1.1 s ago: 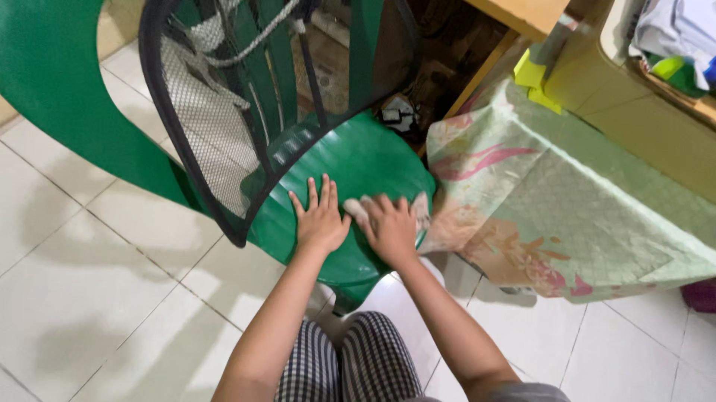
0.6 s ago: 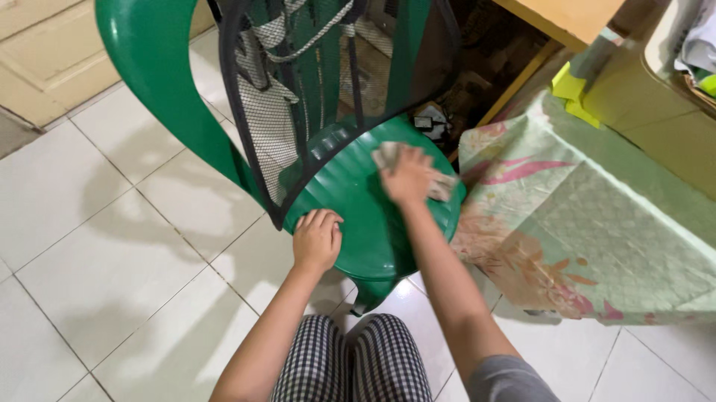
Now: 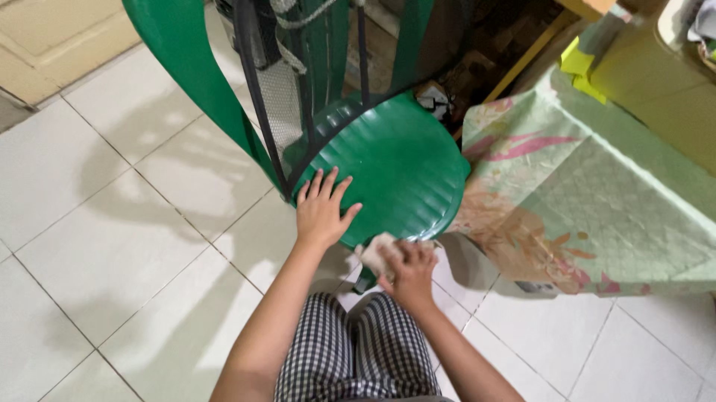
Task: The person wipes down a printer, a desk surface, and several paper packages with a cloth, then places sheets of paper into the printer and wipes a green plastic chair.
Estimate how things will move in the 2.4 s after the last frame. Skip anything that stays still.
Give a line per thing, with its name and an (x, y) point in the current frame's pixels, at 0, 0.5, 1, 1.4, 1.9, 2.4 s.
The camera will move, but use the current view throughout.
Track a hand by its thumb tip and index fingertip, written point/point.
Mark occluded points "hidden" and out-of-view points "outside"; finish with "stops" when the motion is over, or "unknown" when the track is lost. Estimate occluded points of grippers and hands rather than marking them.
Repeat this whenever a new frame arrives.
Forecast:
beige cleaning cloth: (386, 254) (440, 172) (392, 232) (384, 219) (378, 239) (390, 235)
green plastic chair with mesh back support: (364, 159) (362, 141) (356, 146) (337, 151) (343, 143) (341, 172)
left hand: (356, 205)/(347, 177) (368, 208)/(354, 179) (376, 225)/(375, 192) (370, 221)/(364, 189) (379, 220)/(376, 182) (382, 244)/(380, 200)
right hand: (380, 275)/(382, 247) (442, 175)/(461, 165) (396, 237)/(410, 224) (383, 229)/(408, 218) (365, 240)/(392, 229) (375, 242)/(407, 225)

